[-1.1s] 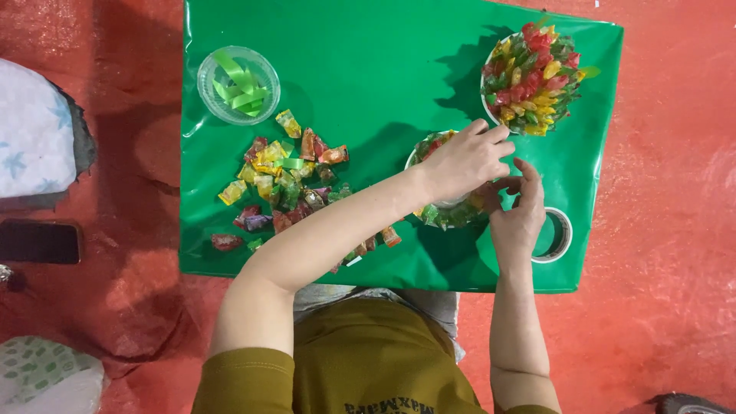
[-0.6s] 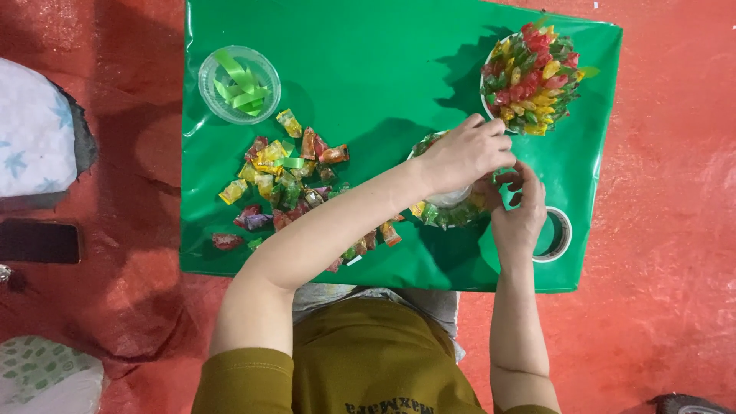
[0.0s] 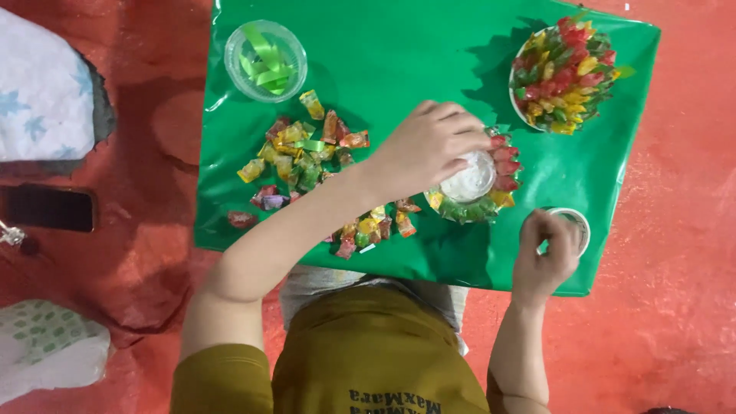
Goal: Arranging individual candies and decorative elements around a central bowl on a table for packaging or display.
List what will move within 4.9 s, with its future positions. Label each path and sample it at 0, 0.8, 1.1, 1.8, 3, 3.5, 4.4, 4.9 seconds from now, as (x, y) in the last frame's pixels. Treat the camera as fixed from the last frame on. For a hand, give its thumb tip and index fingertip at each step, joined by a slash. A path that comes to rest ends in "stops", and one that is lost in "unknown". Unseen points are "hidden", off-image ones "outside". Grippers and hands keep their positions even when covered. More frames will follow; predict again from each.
red wrapped candy: hidden hidden hidden hidden (365, 202) (380, 211) (376, 215) (370, 238)
pinkish-red wrapped candy: hidden hidden hidden hidden (353, 199) (362, 205) (363, 213) (360, 240)
left hand: (466, 162)/(487, 149) (344, 230)/(340, 232) (349, 238)/(342, 228) (324, 212)/(322, 199) (358, 225)/(347, 199) (355, 216)/(351, 198) (360, 223)/(355, 202) (357, 244)/(356, 228)
right hand: (535, 216)/(540, 211) (382, 246)/(391, 222) (397, 247)/(412, 218) (395, 251)/(394, 231) (365, 207)/(364, 195) (385, 218)/(391, 202) (385, 226)/(386, 209) (386, 236)/(386, 232)

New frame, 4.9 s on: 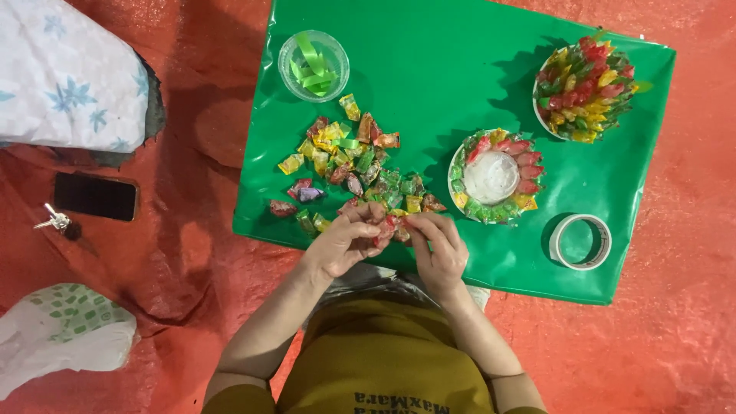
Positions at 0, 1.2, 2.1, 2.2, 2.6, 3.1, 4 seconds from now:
red wrapped candy: (393, 224) (410, 245) (454, 257) (448, 250) (449, 238) (438, 252) (441, 244)
pinkish-red wrapped candy: (383, 229) (398, 247) (372, 244) (387, 230) (410, 209) (408, 201) (408, 201)
left hand: (380, 231)/(380, 217) (397, 251)/(402, 233) (357, 246)/(370, 235) (373, 235)/(387, 221) (407, 212)/(424, 197) (438, 248)/(438, 240) (441, 249)/(443, 240)
right hand: (409, 222)/(410, 216) (419, 248)/(414, 241) (452, 265)/(460, 253) (449, 261)/(455, 245) (448, 248)/(454, 231) (436, 261)/(437, 254) (463, 249)/(453, 241)

